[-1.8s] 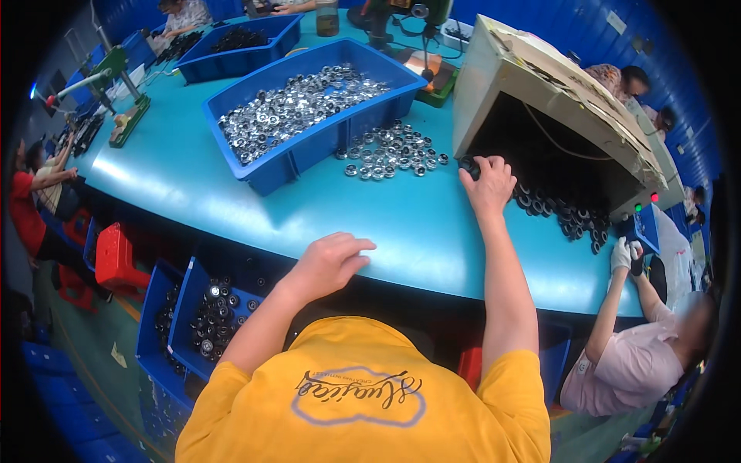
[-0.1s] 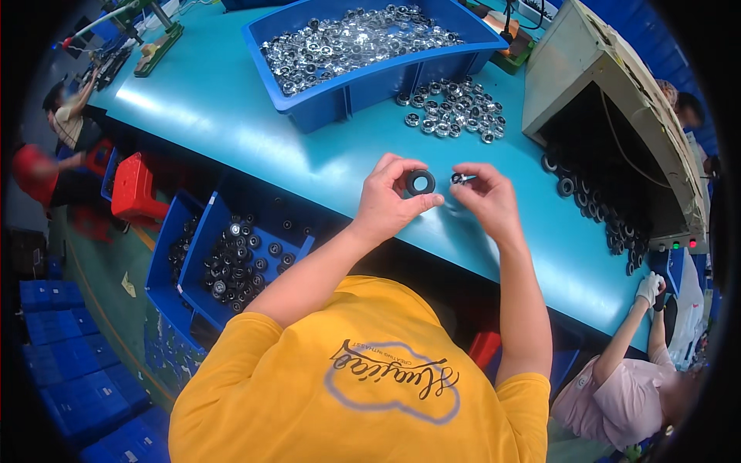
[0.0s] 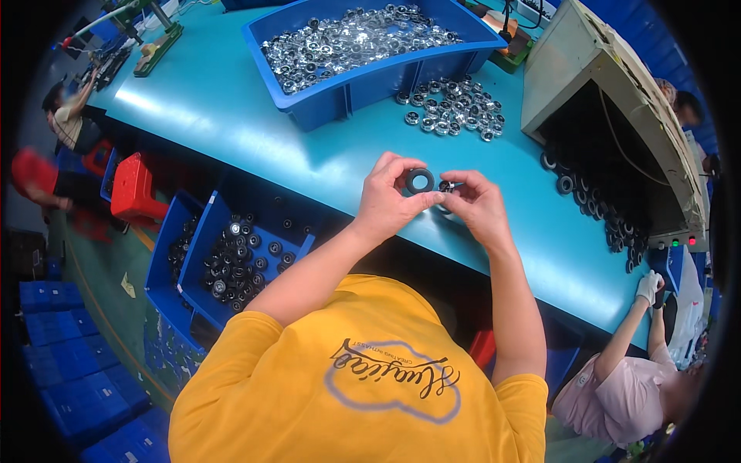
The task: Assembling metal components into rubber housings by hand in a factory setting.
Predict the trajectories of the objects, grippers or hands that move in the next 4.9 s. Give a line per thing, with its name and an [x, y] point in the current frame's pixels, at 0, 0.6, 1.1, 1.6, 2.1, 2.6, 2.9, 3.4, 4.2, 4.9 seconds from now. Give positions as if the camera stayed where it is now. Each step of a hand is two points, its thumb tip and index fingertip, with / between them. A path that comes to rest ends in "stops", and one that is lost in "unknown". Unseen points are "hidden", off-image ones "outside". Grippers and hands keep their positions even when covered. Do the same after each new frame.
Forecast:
black rubber ring: [419, 182] [412, 166] [414, 167] [399, 159] [408, 148] [420, 143] [434, 139] stops
chrome metal hub: [447, 186] [431, 174] [419, 171] [401, 160] [410, 147] [421, 142] [436, 138] hidden hidden hidden
left hand: [440, 200]/[425, 169] [399, 161]/[419, 150] [406, 167]/[422, 154] [393, 158]/[406, 147] [412, 148]/[418, 142] [427, 143]/[435, 135] [436, 137]/[443, 129] [439, 147]/[446, 127] [441, 161]/[444, 129] [433, 164]/[444, 130]
right hand: [441, 198]/[443, 180] [426, 186]/[435, 166] [418, 181]/[423, 165] [413, 166]/[413, 148] [421, 154]/[418, 158] [436, 142]/[429, 146] [447, 138]/[440, 144] [443, 137]/[434, 140] [441, 141]/[431, 138] [438, 141]/[434, 137]

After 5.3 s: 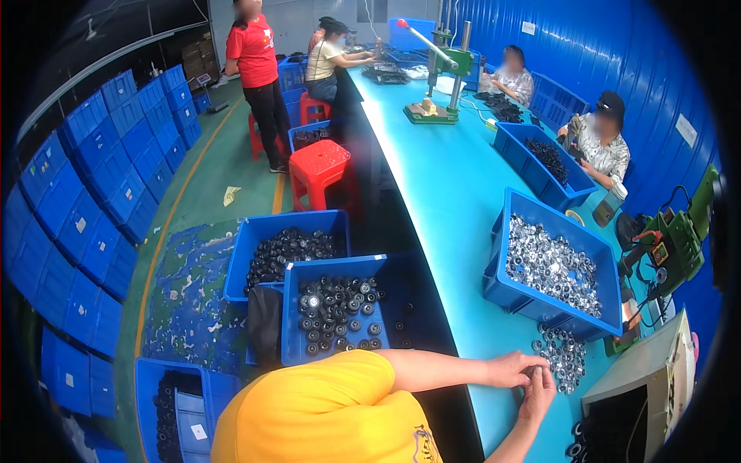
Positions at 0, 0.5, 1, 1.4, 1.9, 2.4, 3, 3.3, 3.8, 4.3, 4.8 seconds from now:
left hand: [526, 384]/[548, 367] [523, 379]/[542, 366] [527, 381]/[544, 365] [529, 379]/[545, 365] [535, 367]/[542, 363] [534, 367]/[542, 362] [533, 365]/[541, 363] [530, 368]/[540, 362] [531, 367]/[539, 361] [525, 377]/[542, 361] [527, 376]/[543, 361]

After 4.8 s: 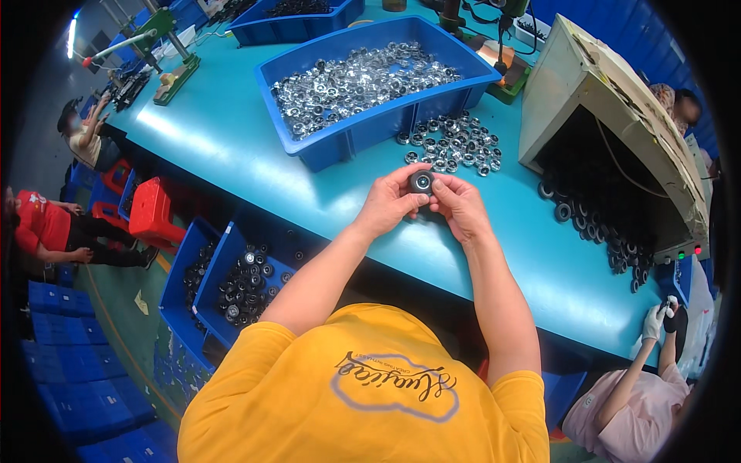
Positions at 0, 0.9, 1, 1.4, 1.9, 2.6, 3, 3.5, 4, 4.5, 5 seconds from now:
black rubber ring: [421, 183] [418, 183] [416, 181] [415, 181] [417, 181] [416, 178] [387, 191] [244, 273] hidden hidden hidden
chrome metal hub: [423, 182] [419, 181] [415, 183] [415, 181] [417, 181] [416, 178] [387, 191] [244, 273] hidden hidden hidden
black rubber ring: hidden hidden hidden hidden hidden hidden hidden [550, 195] [426, 205] [415, 204] [414, 202]
left hand: [427, 198]/[429, 169] [426, 196]/[418, 169] [424, 196]/[417, 170] [420, 196]/[416, 171] [421, 190]/[426, 166] [425, 193]/[422, 165] [398, 208]/[393, 179] [249, 287]/[243, 268] [410, 195]/[437, 186] [401, 193]/[428, 184] [399, 192]/[424, 187]
right hand: [434, 182]/[426, 177] [421, 189]/[423, 172] [423, 188]/[420, 173] [429, 185]/[417, 177] [428, 187]/[419, 178] [428, 185]/[421, 171] [437, 184]/[432, 176] [547, 201]/[553, 193] [438, 219]/[436, 207] [491, 176]/[496, 160] [490, 175]/[496, 165]

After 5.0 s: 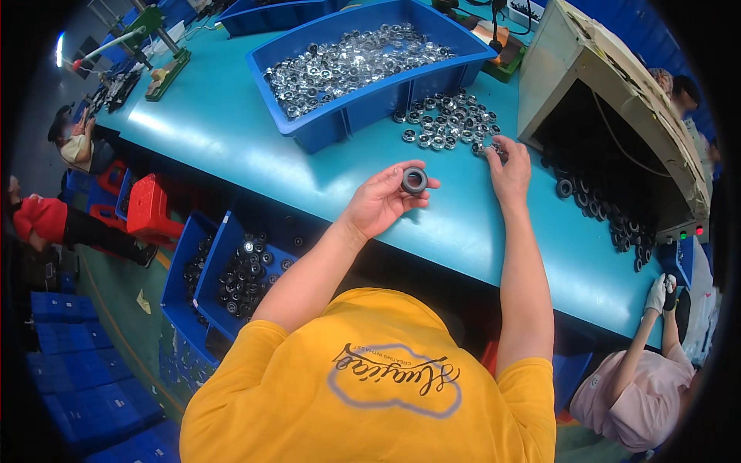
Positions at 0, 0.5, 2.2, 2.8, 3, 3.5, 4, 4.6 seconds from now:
black rubber ring: [413, 179] [403, 176] [412, 177] [414, 184] [407, 173] [402, 172] stops
chrome metal hub: [496, 148] [498, 151] [437, 179] [439, 178] [442, 167] [434, 165] [430, 169] [428, 171]
left hand: [398, 169]/[423, 164] [385, 161]/[406, 173] [403, 176]/[415, 161] [417, 193]/[414, 164] [398, 172]/[414, 165] [382, 164]/[411, 164] [377, 161]/[407, 159] [379, 163]/[407, 159]
right hand: [489, 152]/[495, 142] [490, 151]/[497, 141] [423, 181]/[417, 179] [424, 181]/[421, 178] [434, 172]/[433, 159] [436, 169]/[435, 155] [437, 167]/[431, 159] [436, 168]/[427, 160]

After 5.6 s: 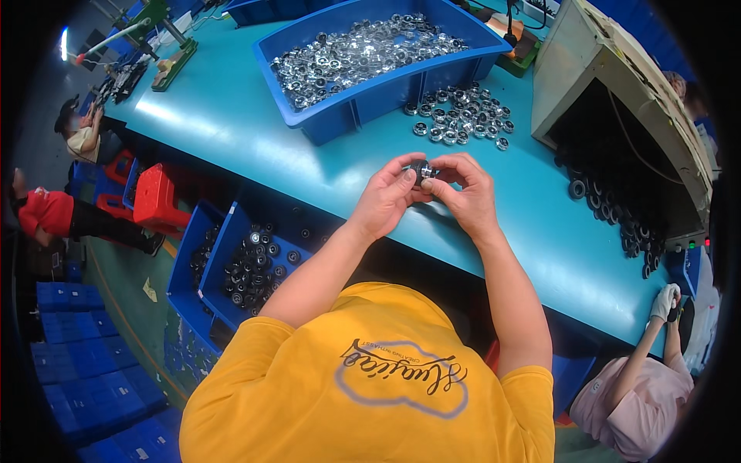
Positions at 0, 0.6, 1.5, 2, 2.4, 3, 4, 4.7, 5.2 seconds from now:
black rubber ring: [417, 174] [418, 181] [423, 184] [415, 174] [410, 172] [417, 172] [412, 178] [420, 171] [431, 167]
chrome metal hub: [427, 172] [433, 174] [433, 174] [438, 165] [426, 175] [419, 177] [413, 180] [420, 173] [431, 167]
left hand: [410, 170]/[422, 157] [438, 191]/[419, 167] [442, 203]/[428, 170] [408, 164]/[423, 163] [391, 157]/[420, 158] [409, 169]/[421, 159] [420, 177]/[423, 165] [423, 175]/[427, 156] [432, 173]/[436, 154]
right hand: [427, 184]/[433, 164] [438, 173]/[425, 163] [437, 176]/[426, 164] [443, 168]/[434, 157] [434, 176]/[430, 166] [428, 181]/[429, 172] [424, 186]/[422, 174] [430, 174]/[424, 163] [436, 169]/[435, 165]

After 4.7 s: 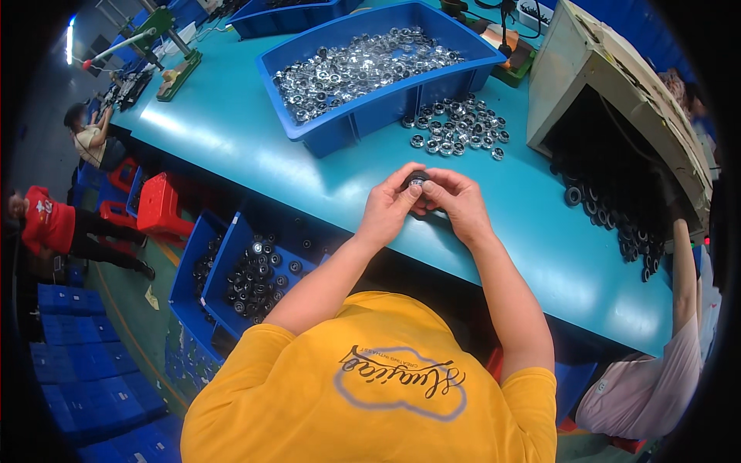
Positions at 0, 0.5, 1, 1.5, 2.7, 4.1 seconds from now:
black rubber ring: [417, 182] [428, 178] [437, 178] [436, 178] stops
chrome metal hub: [417, 184] [428, 178] [437, 178] [439, 178] [428, 179] [431, 177]
left hand: [420, 186]/[424, 168] [428, 184]/[433, 165] [438, 194]/[436, 161] [439, 195]/[441, 163] [421, 173]/[432, 166] [425, 181]/[431, 163]
right hand: [427, 185]/[421, 174] [433, 180]/[432, 176] [433, 179]/[436, 171] [438, 177]/[440, 169] [438, 179]/[438, 170] [444, 175]/[437, 170]

